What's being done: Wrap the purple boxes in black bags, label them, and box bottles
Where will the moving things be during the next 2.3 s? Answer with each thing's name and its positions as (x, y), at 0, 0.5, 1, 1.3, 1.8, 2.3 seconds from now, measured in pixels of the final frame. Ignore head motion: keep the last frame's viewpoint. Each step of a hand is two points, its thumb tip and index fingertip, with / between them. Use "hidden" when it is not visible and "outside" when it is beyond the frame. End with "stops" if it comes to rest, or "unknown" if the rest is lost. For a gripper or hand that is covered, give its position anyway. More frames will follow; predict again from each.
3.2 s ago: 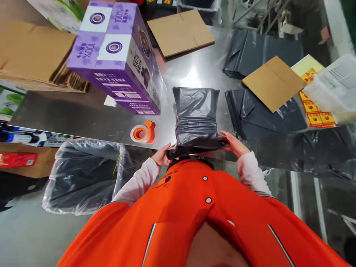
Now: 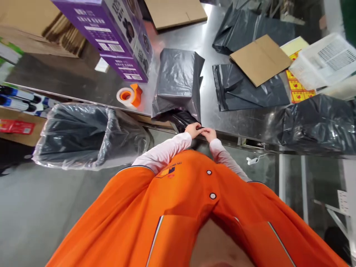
left hand: (203, 130)/(201, 128) (198, 128)/(200, 129) (196, 127)/(197, 129) (176, 127)/(176, 132) (112, 110)/(118, 105) (152, 111)/(161, 109)

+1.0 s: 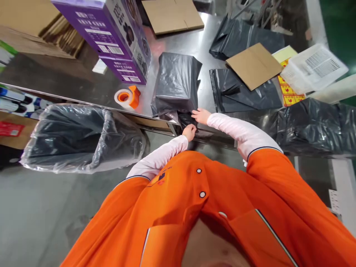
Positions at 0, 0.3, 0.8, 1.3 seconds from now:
left hand: (194, 129)/(195, 130) (174, 128)/(175, 132) (111, 111)/(116, 106) (150, 112)/(159, 111)
right hand: (196, 119)/(196, 122) (202, 121)/(198, 122) (201, 122)/(198, 123) (205, 124)/(199, 123)

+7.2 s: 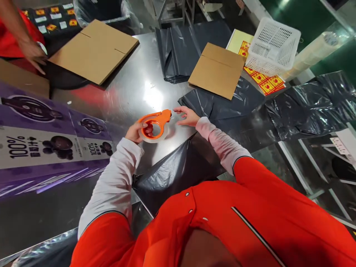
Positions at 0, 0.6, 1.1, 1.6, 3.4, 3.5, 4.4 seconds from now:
box wrapped in black plastic bag: (175, 172) (175, 172) (175, 172) (175, 169) hidden (160, 188) (129, 201)
orange tape dispenser: (154, 126) (168, 131) (175, 135) (159, 140) (138, 180) (140, 169) (130, 204)
left hand: (148, 127)/(156, 117) (162, 127)/(172, 124) (175, 131)/(184, 132) (159, 136)/(166, 136) (133, 183)/(136, 171) (131, 169)/(136, 164) (124, 213)/(126, 195)
right hand: (175, 124)/(173, 113) (193, 130)/(199, 128) unknown

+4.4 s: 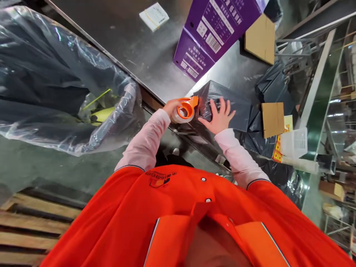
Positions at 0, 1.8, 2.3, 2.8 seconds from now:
box wrapped in black plastic bag: (221, 110) hidden (214, 121) (240, 131)
orange tape dispenser: (186, 110) (186, 85) (208, 86) (232, 86)
left hand: (181, 109)/(188, 103) (193, 102)/(197, 99) unknown

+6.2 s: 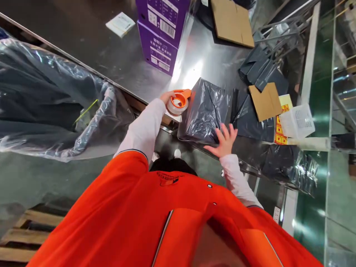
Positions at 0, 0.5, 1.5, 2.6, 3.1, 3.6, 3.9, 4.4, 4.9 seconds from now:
box wrapped in black plastic bag: (207, 113) (200, 112) (197, 108) (193, 114) (205, 112) (217, 111) (214, 113) (214, 113) (218, 108)
orange tape dispenser: (179, 102) (173, 163) (203, 135) (179, 80) (189, 71) (199, 61) (207, 64) (207, 70) (184, 86)
left hand: (180, 95)/(183, 93) (170, 167)/(167, 154) (210, 143)/(206, 133) (183, 83)/(181, 85) unknown
right hand: (203, 144)/(213, 128) (187, 132)/(197, 117) (221, 122)/(224, 113) unknown

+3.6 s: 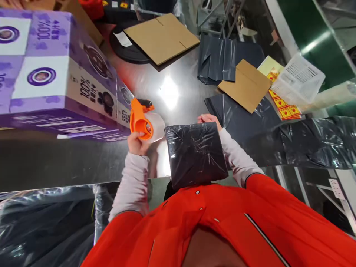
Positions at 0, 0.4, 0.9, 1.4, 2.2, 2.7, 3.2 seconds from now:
box wrapped in black plastic bag: (195, 154) (193, 157) (193, 157) (193, 157) (193, 157) (169, 225) (177, 216)
orange tape dispenser: (145, 123) (158, 112) (162, 114) (152, 142) (154, 185) (191, 224) (198, 199)
left hand: (144, 130)/(145, 121) (151, 114)/(156, 103) (156, 115)/(165, 107) (148, 137)/(156, 133) (150, 191)/(154, 170) (190, 235)/(182, 208) (206, 210)/(187, 196)
right hand: (194, 111)/(195, 117) (174, 106)/(175, 99) (177, 106)/(181, 102) unknown

